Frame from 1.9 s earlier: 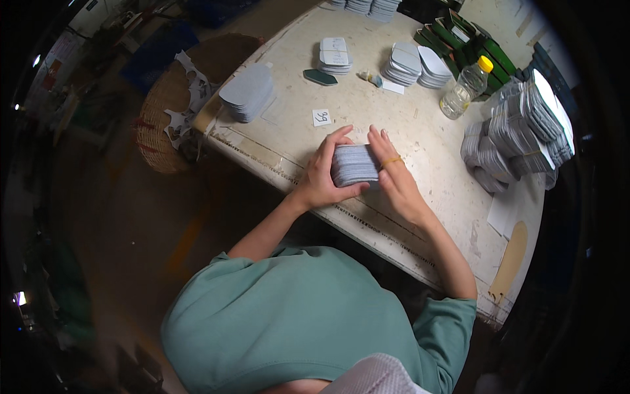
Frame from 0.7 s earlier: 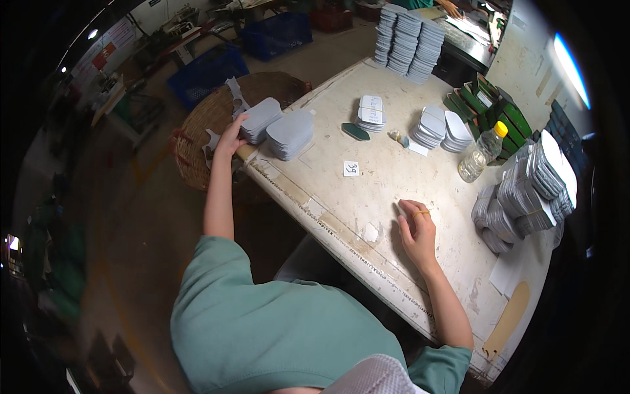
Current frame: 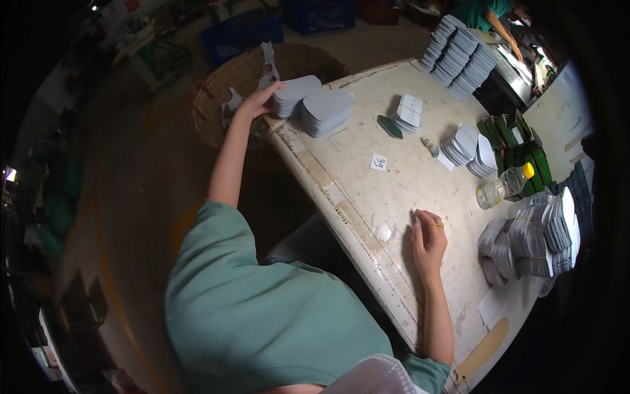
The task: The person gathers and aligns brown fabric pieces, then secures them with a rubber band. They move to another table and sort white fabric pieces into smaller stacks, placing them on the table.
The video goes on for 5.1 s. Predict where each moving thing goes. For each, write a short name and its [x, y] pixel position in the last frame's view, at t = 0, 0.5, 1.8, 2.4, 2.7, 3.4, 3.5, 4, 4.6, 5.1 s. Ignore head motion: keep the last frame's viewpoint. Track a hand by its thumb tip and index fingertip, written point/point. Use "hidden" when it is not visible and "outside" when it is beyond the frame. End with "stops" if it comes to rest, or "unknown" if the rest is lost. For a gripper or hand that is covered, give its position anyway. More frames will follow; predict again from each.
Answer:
stack of white-backed fabric pieces: [460, 145] [460, 145] [463, 144] [460, 201] [448, 247] [424, 251] [421, 262] [424, 235] [421, 239] [417, 233]
yellow rubber band: hidden hidden hidden hidden [457, 239] [438, 241] [473, 254] [466, 255] [482, 281] [456, 259]
left hand: [283, 83]/[285, 88] [287, 99]/[283, 103] [456, 167]/[469, 140] [444, 218]/[469, 184] [436, 255]/[446, 209] [417, 249]/[421, 243] [415, 257]/[420, 254] [407, 226]/[418, 227] [413, 238]/[414, 220] [409, 238]/[412, 219]
right hand: [417, 225]/[418, 214] [418, 224]/[419, 214] [413, 256]/[422, 232] [451, 245]/[445, 223] [453, 243]/[440, 232] [451, 253]/[452, 251] [462, 255]/[459, 250] [454, 251]/[464, 227] [459, 258]/[466, 249] [430, 256]/[441, 243]

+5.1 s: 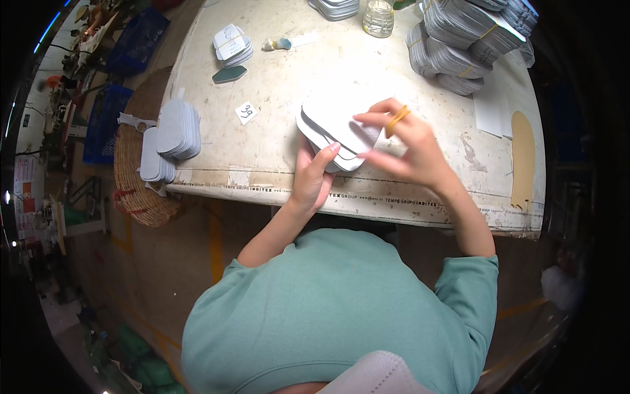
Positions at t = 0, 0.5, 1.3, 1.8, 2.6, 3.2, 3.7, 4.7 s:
yellow rubber band: [398, 117] [420, 86] [429, 98] [421, 92] [378, 132] [420, 90] [383, 131] [421, 98]
grey and white fabric piece: hidden hidden [364, 84] [378, 99] [377, 97] hidden hidden hidden
left hand: [333, 144]/[326, 119] [310, 135]/[325, 118] [305, 130]/[323, 116] [304, 130]/[322, 116] [312, 134]/[324, 116] [317, 136]/[322, 115] [307, 132]/[322, 114] [303, 133]/[321, 115]
right hand: [369, 140]/[364, 119] [390, 103]/[387, 89] [400, 104]/[392, 87] [405, 93]/[397, 89] [349, 166]/[347, 139] [406, 93]/[401, 87] [368, 153]/[356, 133] [392, 106]/[383, 95]

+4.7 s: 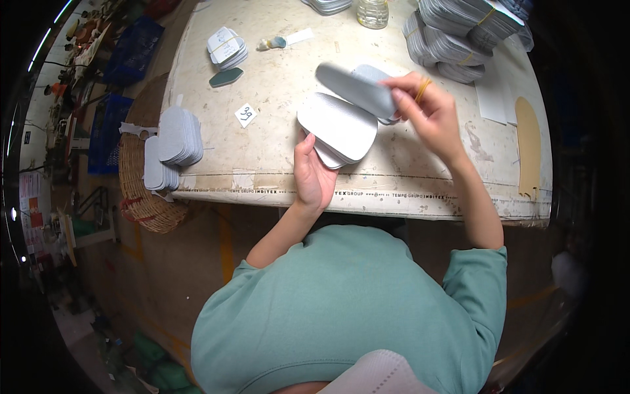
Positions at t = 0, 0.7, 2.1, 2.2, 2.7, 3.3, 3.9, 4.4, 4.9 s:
yellow rubber band: [422, 90] [416, 87] [422, 83] [408, 90] [380, 124] [424, 79] [377, 128] [393, 104] [394, 115]
grey and white fabric piece: [356, 91] [375, 89] hidden hidden hidden hidden hidden hidden hidden
grey and white fabric piece: hidden hidden hidden hidden [332, 122] [370, 86] [378, 84] stops
right hand: [393, 99]/[383, 89] [378, 106]/[387, 65] [387, 109]/[398, 67] [380, 122]/[385, 77] [353, 160]/[347, 133] [403, 87]/[390, 71] [358, 156]/[348, 137] [365, 132]/[361, 112] [373, 134]/[360, 121]

